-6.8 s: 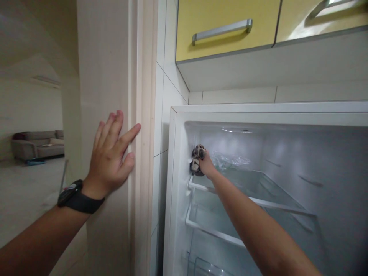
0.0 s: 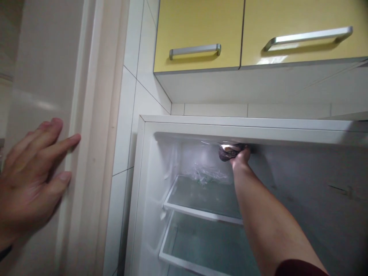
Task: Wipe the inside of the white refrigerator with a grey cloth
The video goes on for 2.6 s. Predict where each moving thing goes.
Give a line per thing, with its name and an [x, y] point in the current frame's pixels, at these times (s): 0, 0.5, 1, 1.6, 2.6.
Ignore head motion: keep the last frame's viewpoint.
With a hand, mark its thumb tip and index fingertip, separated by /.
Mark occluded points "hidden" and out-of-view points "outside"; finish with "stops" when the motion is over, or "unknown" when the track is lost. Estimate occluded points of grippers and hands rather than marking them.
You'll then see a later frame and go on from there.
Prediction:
grey patterned cloth: hidden hidden outside [215, 127] outside

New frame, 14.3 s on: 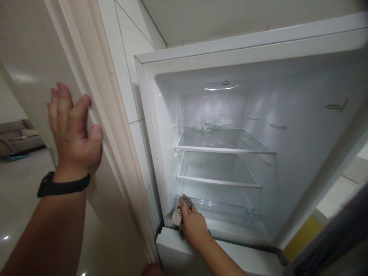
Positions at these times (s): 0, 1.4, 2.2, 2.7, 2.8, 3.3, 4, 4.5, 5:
grey patterned cloth: [182, 214] [172, 144] [163, 106] [179, 101] [182, 103] [181, 116] [177, 141] [175, 134] [176, 176]
left hand: [105, 130]/[86, 97] [101, 126]/[86, 95] stops
right hand: [187, 219]/[181, 201] [165, 151]/[173, 132] [163, 121]/[161, 101] [176, 106]/[180, 96] [179, 105]/[183, 98] [179, 117]/[182, 109] [177, 150]/[182, 137] [169, 136]/[173, 124] [174, 180]/[177, 167]

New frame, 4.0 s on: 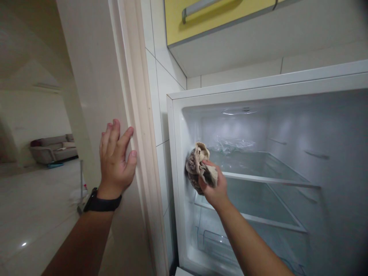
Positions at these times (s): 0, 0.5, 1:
grey patterned cloth: [199, 166] [196, 158] [194, 204]
right hand: [199, 176]/[204, 162] [190, 160]/[194, 148] [192, 208]/[195, 192]

